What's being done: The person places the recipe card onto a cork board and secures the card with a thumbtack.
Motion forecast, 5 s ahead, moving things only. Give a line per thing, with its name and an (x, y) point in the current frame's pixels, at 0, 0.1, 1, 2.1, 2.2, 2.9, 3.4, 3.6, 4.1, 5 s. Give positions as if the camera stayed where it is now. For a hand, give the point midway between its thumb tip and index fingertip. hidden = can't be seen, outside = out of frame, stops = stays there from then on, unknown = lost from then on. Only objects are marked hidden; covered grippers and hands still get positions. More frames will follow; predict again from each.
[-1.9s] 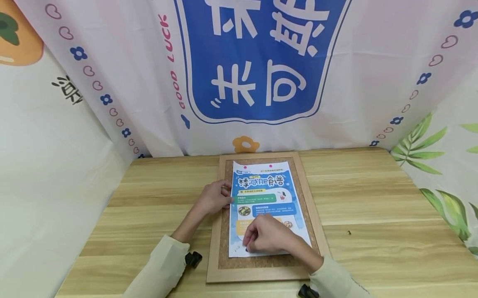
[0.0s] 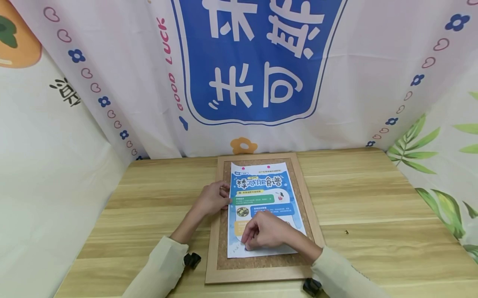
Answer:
right hand: (239, 246) (239, 246) (239, 246) (238, 244) (238, 244) (240, 245) (249, 243) (252, 243) (265, 241) (292, 233)

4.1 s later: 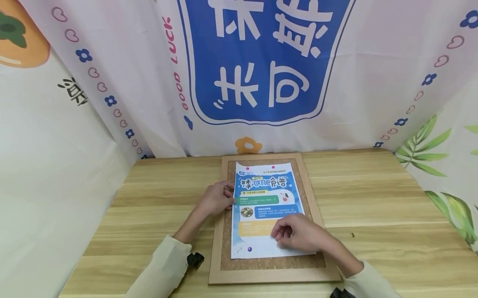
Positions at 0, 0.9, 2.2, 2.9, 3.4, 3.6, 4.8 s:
black thumbtack: (353, 235) (353, 235) (353, 235) (353, 235) (354, 238) (354, 237) (317, 233)
right hand: (269, 242) (296, 234) (326, 229) (340, 235) (344, 238) (344, 239) (308, 231)

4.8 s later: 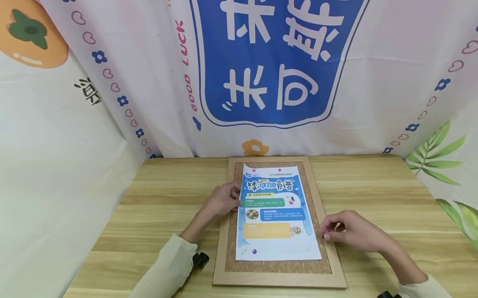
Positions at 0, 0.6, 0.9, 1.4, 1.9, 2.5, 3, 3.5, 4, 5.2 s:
black thumbtack: (323, 237) (309, 237) (303, 239) (297, 242) (296, 248) stops
right hand: (314, 235) (301, 235) (295, 237) (289, 240) (288, 246) stops

